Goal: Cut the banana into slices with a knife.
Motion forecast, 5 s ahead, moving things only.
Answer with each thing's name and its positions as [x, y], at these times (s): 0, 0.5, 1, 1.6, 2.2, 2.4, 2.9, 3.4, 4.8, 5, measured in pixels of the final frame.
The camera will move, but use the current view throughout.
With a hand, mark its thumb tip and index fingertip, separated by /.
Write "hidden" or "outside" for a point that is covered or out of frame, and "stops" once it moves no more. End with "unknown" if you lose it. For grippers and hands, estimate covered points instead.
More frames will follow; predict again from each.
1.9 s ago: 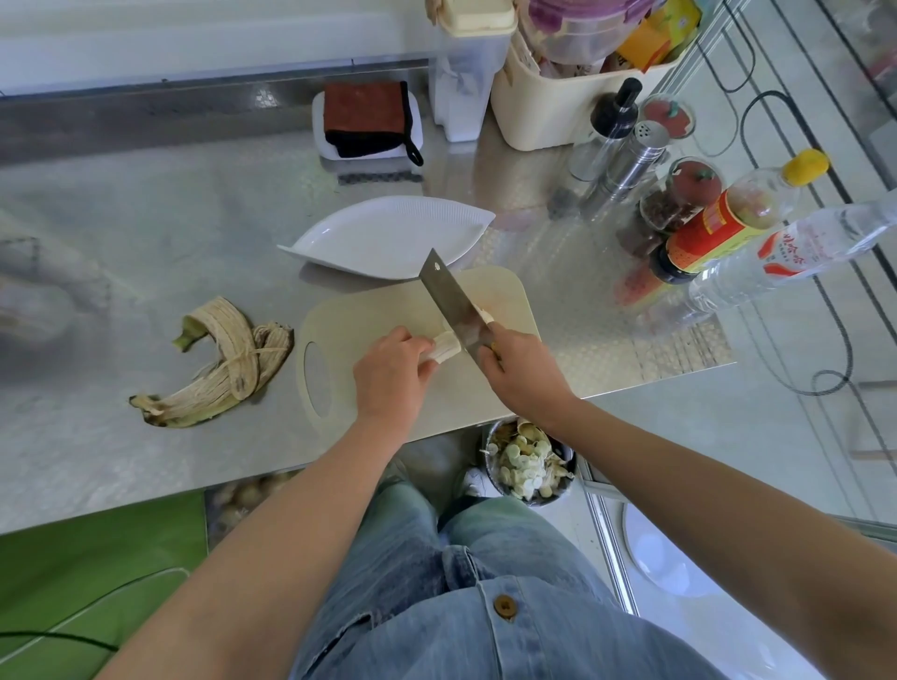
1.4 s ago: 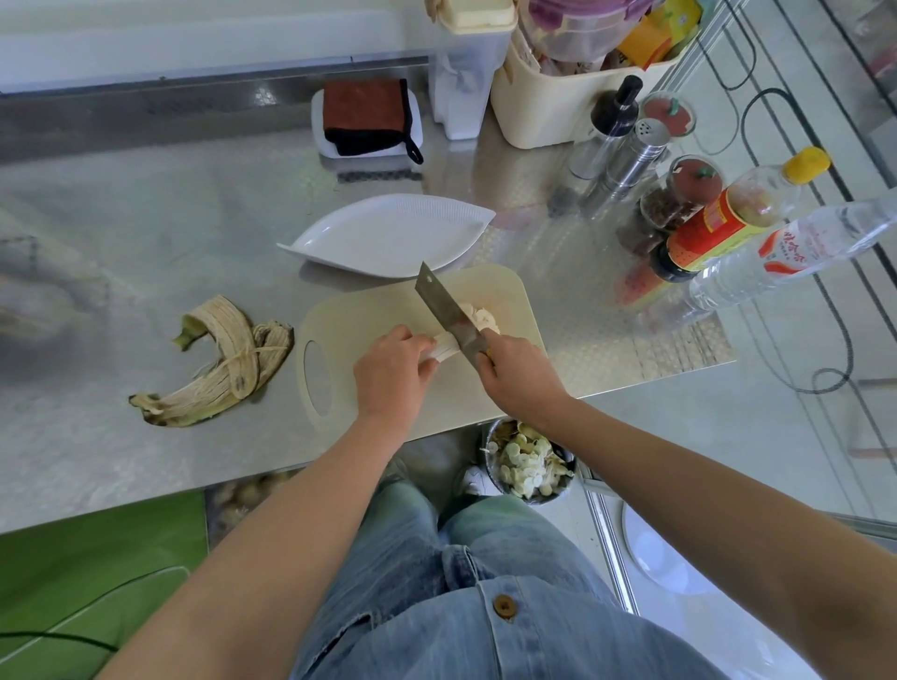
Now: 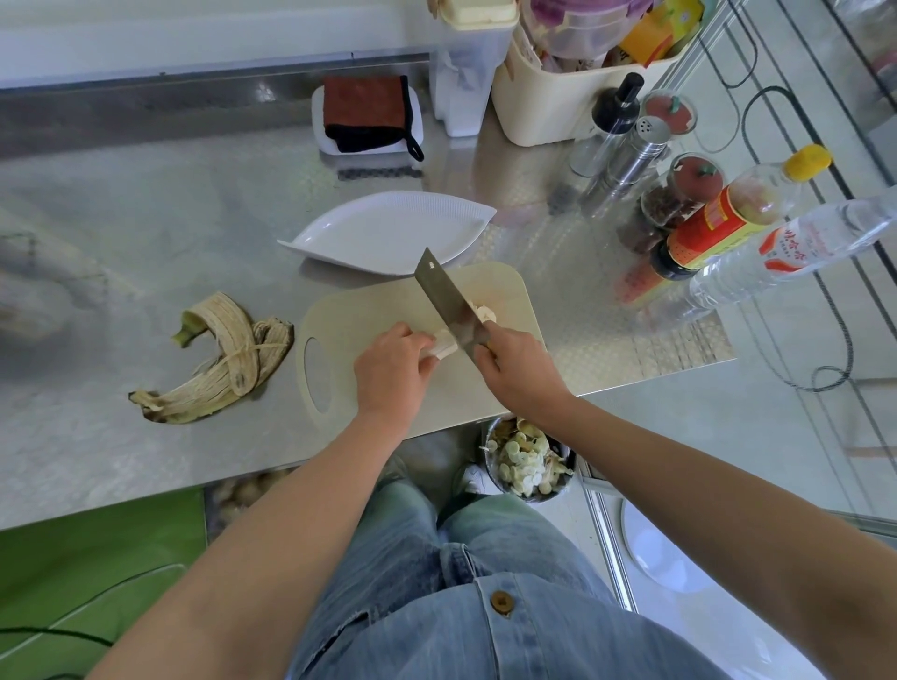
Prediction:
steel kitchen knife: [448, 301] [445, 315] [448, 300] [444, 318] [449, 310] [448, 318] [446, 306] [441, 324] [442, 310] [441, 315]
left hand: [432, 356]/[428, 342] [431, 356]/[431, 340] [424, 361]/[411, 346] stops
right hand: [483, 343]/[489, 351] [479, 352]/[482, 358] [482, 342]/[488, 352] [477, 357]/[484, 364] [485, 346]/[490, 356] [483, 353]/[487, 361] [485, 345]/[489, 355] [474, 361]/[478, 365] [477, 349]/[485, 357] [476, 352]/[481, 362]

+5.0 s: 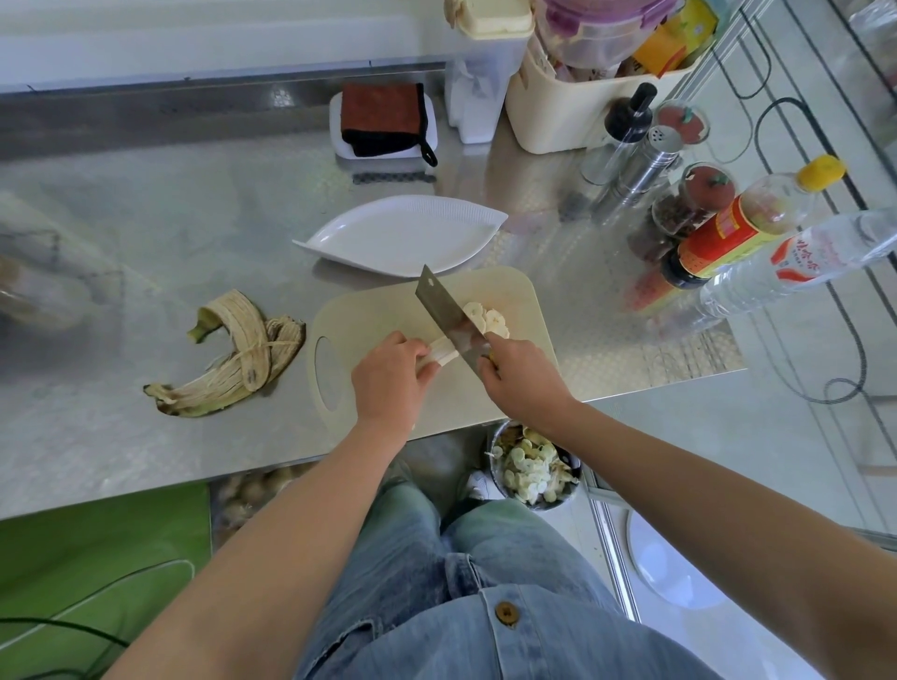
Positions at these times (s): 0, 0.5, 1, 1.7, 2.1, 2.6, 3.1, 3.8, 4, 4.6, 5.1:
steel kitchen knife: [451, 317] [451, 312] [449, 323] [450, 317] [446, 329] [446, 321] [443, 331] [439, 328] [438, 331] [440, 321] [442, 330]
right hand: [485, 354]/[490, 364] [485, 356]/[490, 365] [483, 362]/[489, 371] [485, 354]/[487, 361] [476, 366]/[482, 372] [483, 356]/[486, 360] [472, 369]/[479, 376] [470, 365]/[474, 369] [469, 369]/[476, 377] [474, 357]/[478, 361] [476, 364]/[485, 375]

